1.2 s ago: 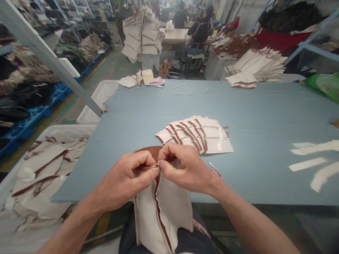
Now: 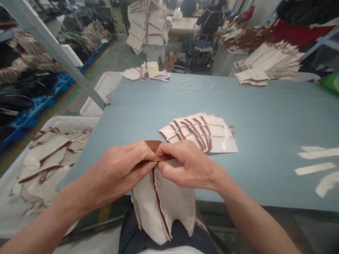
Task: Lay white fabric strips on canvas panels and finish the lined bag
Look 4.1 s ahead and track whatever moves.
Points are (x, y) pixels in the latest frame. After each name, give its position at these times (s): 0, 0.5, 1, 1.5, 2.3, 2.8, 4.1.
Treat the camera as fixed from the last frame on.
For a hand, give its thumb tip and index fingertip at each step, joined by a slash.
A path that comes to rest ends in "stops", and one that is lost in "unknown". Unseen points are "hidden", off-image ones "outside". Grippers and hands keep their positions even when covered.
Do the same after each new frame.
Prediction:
cream canvas bag with brown lining: (162, 190) (167, 188) (167, 186) (174, 186) (160, 202) (160, 207) (157, 189)
left hand: (149, 161)/(151, 167) (148, 166)/(156, 170) (141, 168)/(159, 164) (143, 172)/(165, 165) (161, 178)/(149, 184) (167, 180)/(139, 192) (156, 175)/(152, 183)
right hand: (164, 163)/(164, 167) (162, 170)/(161, 170) (162, 165)/(160, 166) (158, 167)/(171, 169) (169, 176)/(170, 183) (160, 176)/(171, 185) (155, 180)/(167, 170)

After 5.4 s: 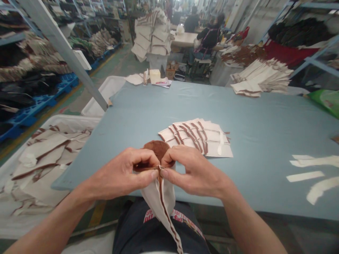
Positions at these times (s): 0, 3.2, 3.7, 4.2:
white fabric strip: (221, 143) (222, 139) (224, 136) (211, 119)
right hand: (161, 170)/(166, 174) (221, 130)/(223, 131) (223, 126)/(223, 127) (209, 118)/(203, 129)

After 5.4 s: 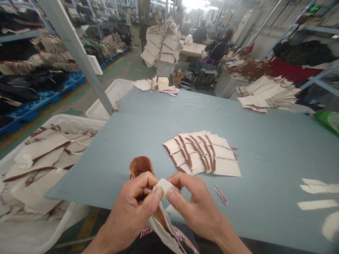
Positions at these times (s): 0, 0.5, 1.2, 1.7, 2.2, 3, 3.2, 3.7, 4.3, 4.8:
cream canvas bag with brown lining: (153, 205) (167, 197) (161, 187) (174, 188) (164, 182) (166, 188) (167, 188) (166, 181) (161, 178) (168, 184)
white fabric strip: (166, 194) (174, 184) (176, 185) (185, 204) (174, 180) (170, 180) (170, 180) (178, 179) (174, 187) (187, 202)
left hand: (164, 186)/(158, 201) (174, 185)/(169, 194) (167, 184)/(162, 197) (173, 174)/(166, 190) (171, 171)/(169, 184) (165, 171)/(161, 184) (165, 170)/(161, 184) (173, 178)/(167, 179) (166, 179)/(166, 183) (174, 181)/(175, 186)
right hand: (165, 188)/(166, 196) (177, 182)/(178, 191) (183, 181)/(183, 190) (188, 192)/(191, 206) (182, 176)/(183, 185) (176, 175)/(177, 183) (176, 174)/(177, 182) (175, 174)/(174, 171) (168, 176)/(168, 169) (175, 179)/(170, 165)

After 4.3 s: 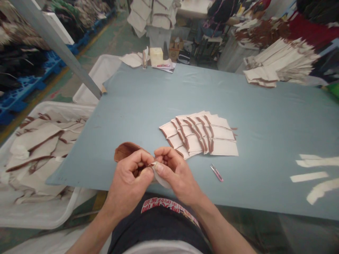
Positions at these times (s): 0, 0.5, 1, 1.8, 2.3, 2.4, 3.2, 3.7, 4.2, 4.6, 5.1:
cream canvas bag with brown lining: (146, 168) (152, 175) (163, 187) (164, 198) (162, 202) (161, 202) (175, 199) (186, 193) (194, 185) (191, 186) (191, 184)
white fabric strip: (161, 176) (173, 194) (175, 212) (175, 227) (179, 242) (180, 241) (195, 246) (188, 234) (200, 223) (200, 216) (203, 211)
left hand: (152, 169)/(153, 173) (159, 172)/(161, 177) (158, 177)/(164, 185) (157, 181)/(155, 190) (154, 201)/(166, 194) (153, 205)/(174, 200) (176, 198)/(169, 206) (175, 182)/(174, 188) (194, 169)/(180, 191) (188, 169)/(173, 190) (185, 167)/(181, 188)
right hand: (152, 166)/(155, 157) (159, 170)/(155, 153) (167, 171)/(175, 179) (164, 183)/(172, 190) (170, 194)/(175, 198) (170, 196)/(173, 197) (184, 202)/(187, 204) (181, 187)/(187, 195) (193, 180)/(196, 190) (190, 179)/(192, 185) (194, 175)/(195, 182)

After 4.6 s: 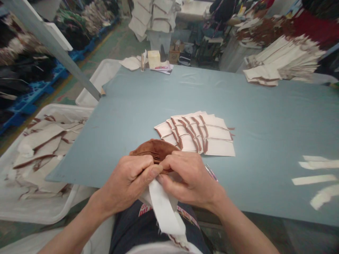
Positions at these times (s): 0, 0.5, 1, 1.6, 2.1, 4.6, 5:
cream canvas bag with brown lining: (160, 180) (161, 178) (170, 177) (171, 178) (168, 180) hidden (152, 166)
white fabric strip: (163, 208) (167, 204) (172, 202) (170, 209) (170, 210) hidden hidden
left hand: (158, 164)/(142, 184) (156, 162)/(151, 182) (164, 163)/(156, 181) (167, 162)/(151, 181) (165, 171)/(149, 186) unknown
right hand: (160, 173)/(162, 179) (165, 170)/(166, 177) (168, 170)/(171, 177) (171, 160)/(179, 180) (168, 167)/(170, 180) unknown

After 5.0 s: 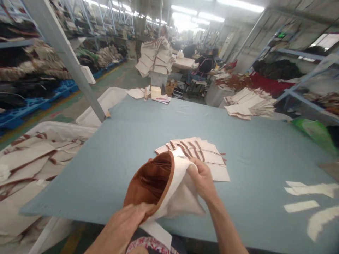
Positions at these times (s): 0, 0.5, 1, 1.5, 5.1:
cream canvas bag with brown lining: (167, 187) (159, 194) (154, 196) (145, 187) hidden
white fabric strip: hidden (158, 185) (154, 189) (144, 180) hidden
right hand: (185, 165)/(187, 174) (168, 199)/(179, 202) (166, 196)/(174, 200) (151, 191)/(156, 191) (167, 196)/(167, 200)

